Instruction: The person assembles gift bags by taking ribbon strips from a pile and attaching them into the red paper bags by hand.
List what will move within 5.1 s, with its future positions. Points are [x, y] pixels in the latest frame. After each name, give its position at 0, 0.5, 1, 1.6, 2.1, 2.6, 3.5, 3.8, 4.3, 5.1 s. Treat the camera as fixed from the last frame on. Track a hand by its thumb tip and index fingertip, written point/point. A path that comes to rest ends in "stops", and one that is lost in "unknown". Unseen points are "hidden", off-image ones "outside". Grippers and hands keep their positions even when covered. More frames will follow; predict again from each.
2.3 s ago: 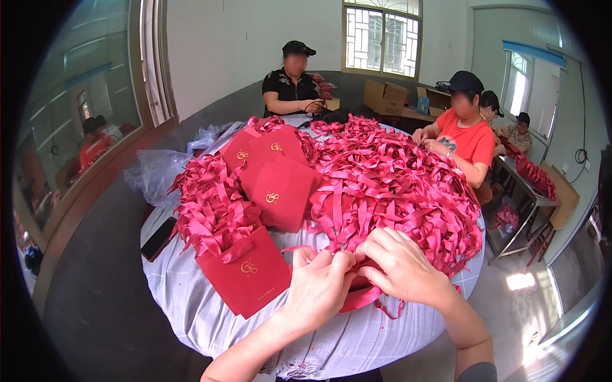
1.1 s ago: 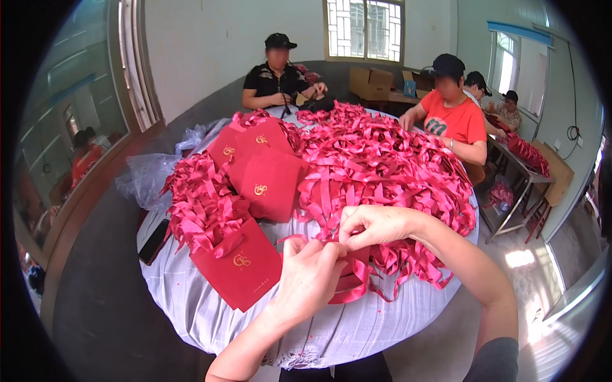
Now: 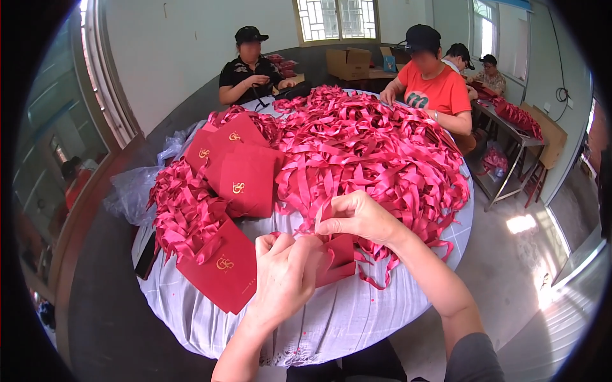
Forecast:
red paper gift bag with gold logo: [330, 261] [329, 260] [331, 259] [333, 264] [330, 265] [319, 276] [316, 293] [315, 295] [318, 302] [318, 311]
pink ribbon strip: [322, 218] [323, 221] [331, 217] [323, 235] [322, 236] [326, 244] [306, 258] [303, 262] [300, 263] [303, 276]
left hand: [318, 256]/[317, 247] [327, 258]/[318, 248] [324, 255]/[319, 250] [320, 256]/[314, 251] [315, 252]/[312, 246] [264, 253]/[261, 256] [269, 237]/[266, 244] [268, 235]/[271, 240] [296, 275]/[273, 242] [296, 283]/[277, 250]
right hand: [321, 232]/[317, 229] [315, 202]/[320, 217] [325, 227]/[313, 231] [315, 226]/[308, 228] [313, 232]/[304, 230] [325, 224]/[315, 226] [309, 246]/[298, 239] [313, 236]/[308, 239] [312, 237]/[305, 242] [306, 240]/[307, 256]

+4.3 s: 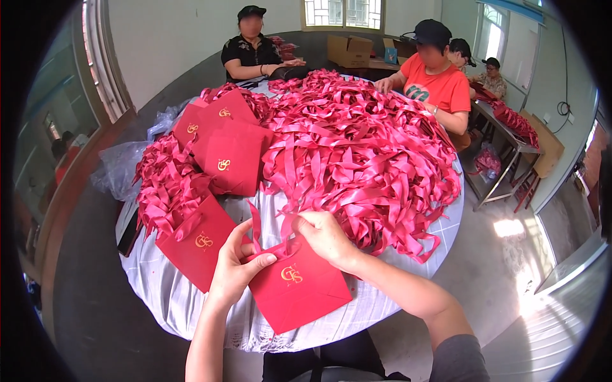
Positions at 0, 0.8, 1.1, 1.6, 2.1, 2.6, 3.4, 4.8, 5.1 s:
pink ribbon strip: [281, 244] [283, 258] [284, 256] [276, 240] [280, 247] [277, 249] [280, 247] [278, 252] [278, 252]
right hand: [294, 219]/[288, 223] [289, 221]/[289, 238] [284, 219]/[287, 240] [275, 257]/[276, 250] [284, 259]/[278, 243] stops

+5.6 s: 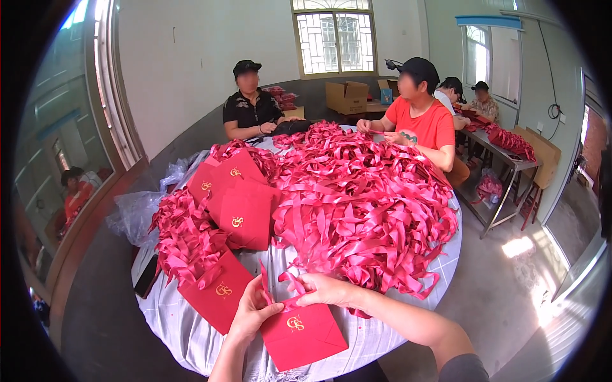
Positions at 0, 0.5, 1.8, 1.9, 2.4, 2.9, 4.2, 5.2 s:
red paper gift bag with gold logo: [301, 331] [302, 332] [301, 333] [300, 332] [295, 331] [299, 317] [307, 310] [279, 322]
pink ribbon strip: [291, 299] [290, 300] [285, 302] [285, 302] [279, 301] [288, 295] [297, 285] [277, 274]
left hand: [282, 306]/[261, 276] [282, 306]/[263, 275] [261, 294]/[263, 276] [256, 294]/[263, 276] [257, 297]/[263, 281] [259, 288]/[232, 258] [293, 299]/[281, 276] [255, 317]/[238, 300]
right hand: [297, 304]/[289, 290] [296, 304]/[289, 292] [296, 304]/[288, 292] [294, 304]/[287, 291] [292, 304]/[284, 290] [298, 274]/[293, 270] [315, 249]/[307, 266] [362, 303]/[354, 294]

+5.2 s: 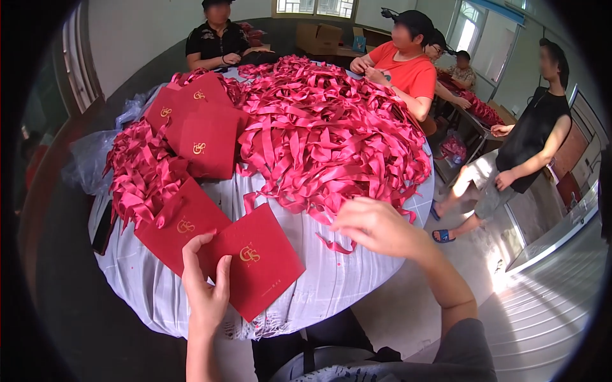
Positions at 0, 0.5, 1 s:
pink ribbon strip: [250, 202] [265, 208] [274, 212]
pink ribbon strip: [335, 244] [326, 236] [335, 168]
left hand: [225, 257]/[205, 237] [223, 266]/[216, 244] [227, 266]/[220, 249]
right hand: [344, 237]/[335, 226] [331, 246]/[331, 240] [340, 177]/[328, 156]

